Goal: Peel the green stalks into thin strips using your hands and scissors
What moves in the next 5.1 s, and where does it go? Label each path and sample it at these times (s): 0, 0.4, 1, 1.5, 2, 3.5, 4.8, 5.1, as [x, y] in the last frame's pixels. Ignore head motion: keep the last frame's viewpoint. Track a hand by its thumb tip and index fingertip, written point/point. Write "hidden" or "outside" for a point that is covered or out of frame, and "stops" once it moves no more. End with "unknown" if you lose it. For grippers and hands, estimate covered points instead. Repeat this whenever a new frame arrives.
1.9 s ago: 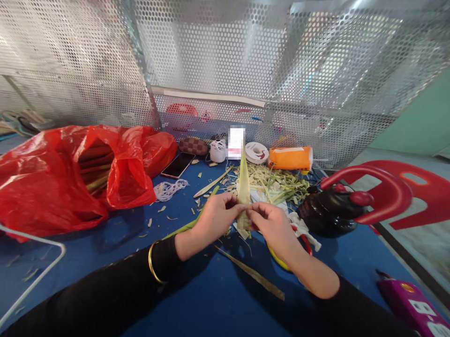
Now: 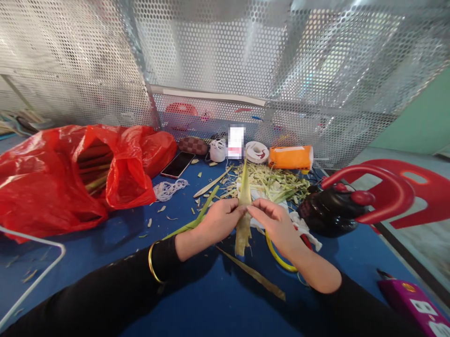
pale green stalk leaf: [244, 206] [247, 208] [246, 212] [247, 218] [245, 224] [237, 234] [238, 243] [229, 245]
thin yellow-green stalk strip: hidden hidden hidden hidden hidden [250, 245] [257, 245] [261, 244]
left hand: [248, 208]/[240, 219] [252, 206]/[250, 221] [253, 209]/[251, 225] [256, 210]/[247, 223] [252, 202]/[255, 221] [256, 207]/[252, 222] [253, 206]/[249, 223] [250, 204]/[247, 222]

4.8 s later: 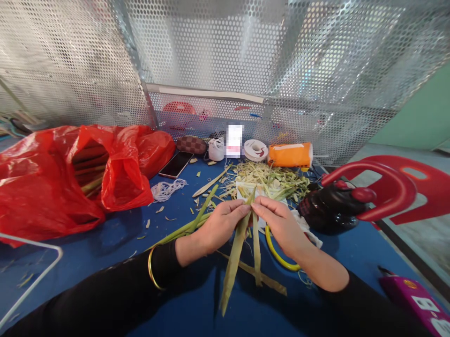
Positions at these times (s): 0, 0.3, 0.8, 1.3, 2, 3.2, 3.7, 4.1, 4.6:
pale green stalk leaf: [237, 243] [228, 246] [229, 231] [220, 231] [224, 225] [251, 205] [250, 210] [250, 213] [249, 206]
thin yellow-green stalk strip: [257, 245] [261, 245] [257, 239] [295, 237] [281, 278] [257, 280] stops
left hand: [252, 205]/[249, 222] [249, 203]/[246, 221] [253, 201]/[251, 218] [246, 200]/[243, 212] [241, 194]/[243, 198] [254, 205]/[248, 212] [255, 205]/[250, 216] [255, 206]/[252, 216] [251, 205]/[246, 214]
right hand: [251, 204]/[261, 220] [252, 206]/[255, 222] [253, 204]/[258, 220] [269, 199]/[281, 217] [255, 231]/[266, 238] [251, 209]/[256, 215] [251, 210]/[256, 218] [252, 209]/[255, 215] [251, 206]/[252, 211]

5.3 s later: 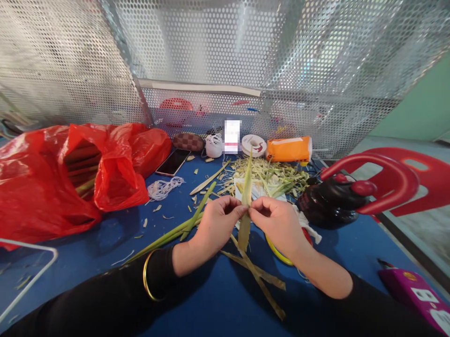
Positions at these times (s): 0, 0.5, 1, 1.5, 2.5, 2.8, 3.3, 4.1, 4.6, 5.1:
pale green stalk leaf: [246, 202] [249, 199] [248, 191] [247, 187] [207, 195] [222, 212] [219, 207] [216, 216] [227, 224] [222, 223]
left hand: [247, 206]/[244, 212] [249, 202]/[244, 209] [244, 198]/[241, 206] [240, 193]/[238, 200] [207, 195]/[206, 193] [228, 211]/[225, 209] [221, 210]/[228, 209] [222, 210]/[227, 211] [234, 216]/[235, 218] [225, 209]/[226, 212]
right hand: [250, 210]/[251, 217] [251, 205]/[252, 210] [256, 199]/[255, 204] [259, 198]/[260, 203] [265, 188]/[267, 192] [254, 200]/[255, 204] [235, 221]/[238, 226] [232, 225]/[236, 239] [231, 226]/[229, 232] [227, 232]/[227, 239]

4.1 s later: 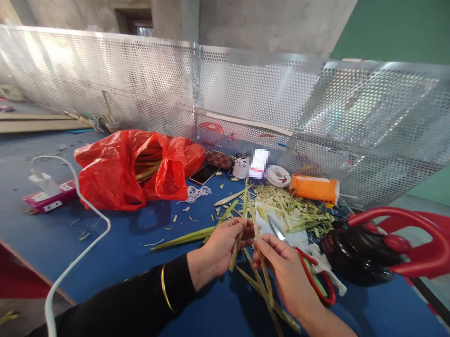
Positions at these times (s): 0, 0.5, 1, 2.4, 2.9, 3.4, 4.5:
pale green stalk leaf: [241, 227] [251, 237] [247, 234] [246, 232] [237, 236] [247, 279] [223, 253]
thin yellow-green stalk strip: [266, 296] [266, 296] [266, 296] [266, 296] [266, 296] [266, 296] [272, 309]
left hand: [247, 224]/[252, 226] [260, 230]/[260, 234] [251, 222]/[252, 225] [253, 222]/[253, 228] [245, 210]/[242, 220] [275, 250]/[269, 264] [233, 201]/[236, 200]
right hand: [257, 238]/[258, 253] [255, 239]/[252, 246] [252, 243]/[250, 251] [253, 242]/[251, 255] [244, 254]/[243, 270] [275, 227]/[273, 230] [252, 261]/[256, 262]

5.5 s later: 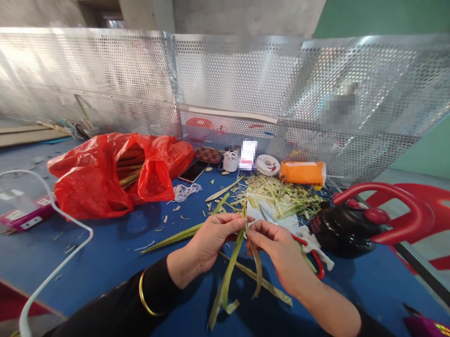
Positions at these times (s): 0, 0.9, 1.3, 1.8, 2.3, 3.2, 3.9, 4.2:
pale green stalk leaf: [233, 260] [228, 241] [226, 241] [223, 237] [228, 243] [233, 241] [233, 251] [232, 251]
left hand: [251, 221]/[254, 226] [221, 198]/[226, 197] [219, 197]/[224, 195] [216, 195]/[220, 194] [220, 199]/[225, 198] [227, 200]/[233, 199] stops
right hand: [246, 228]/[251, 239] [230, 255]/[223, 264] [229, 259]/[222, 271] [229, 258]/[222, 270] [241, 248]/[244, 245] [239, 244]/[240, 254] [240, 236]/[237, 229] [235, 239]/[232, 247]

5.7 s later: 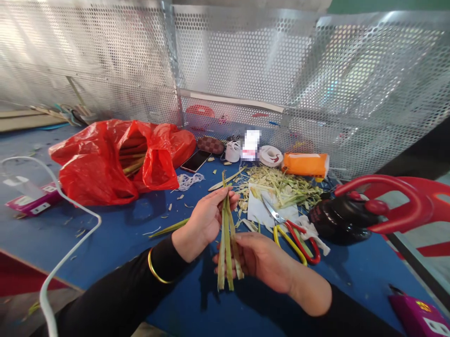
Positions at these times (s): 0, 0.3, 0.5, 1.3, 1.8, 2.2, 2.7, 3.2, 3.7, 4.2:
pale green stalk leaf: [227, 236] [227, 233] [229, 232] [236, 217] [236, 218] [236, 216] [238, 219] [238, 220] [239, 217] [231, 218]
left hand: [227, 190]/[231, 189] [224, 188]/[227, 187] [225, 188]/[229, 187] [233, 197]/[238, 191] [235, 199]/[240, 193] [236, 199]/[241, 193] [237, 200]/[242, 196] [237, 200]/[243, 197] [236, 202]/[244, 198] [220, 187]/[230, 188]
right hand: [233, 235]/[224, 250] [229, 244]/[218, 256] [225, 248]/[220, 254] [234, 230]/[235, 234] [235, 231]/[237, 234] [236, 228]/[236, 232] [239, 226]/[237, 230] [236, 226]/[237, 232] [236, 226]/[240, 233] [234, 231]/[241, 238]

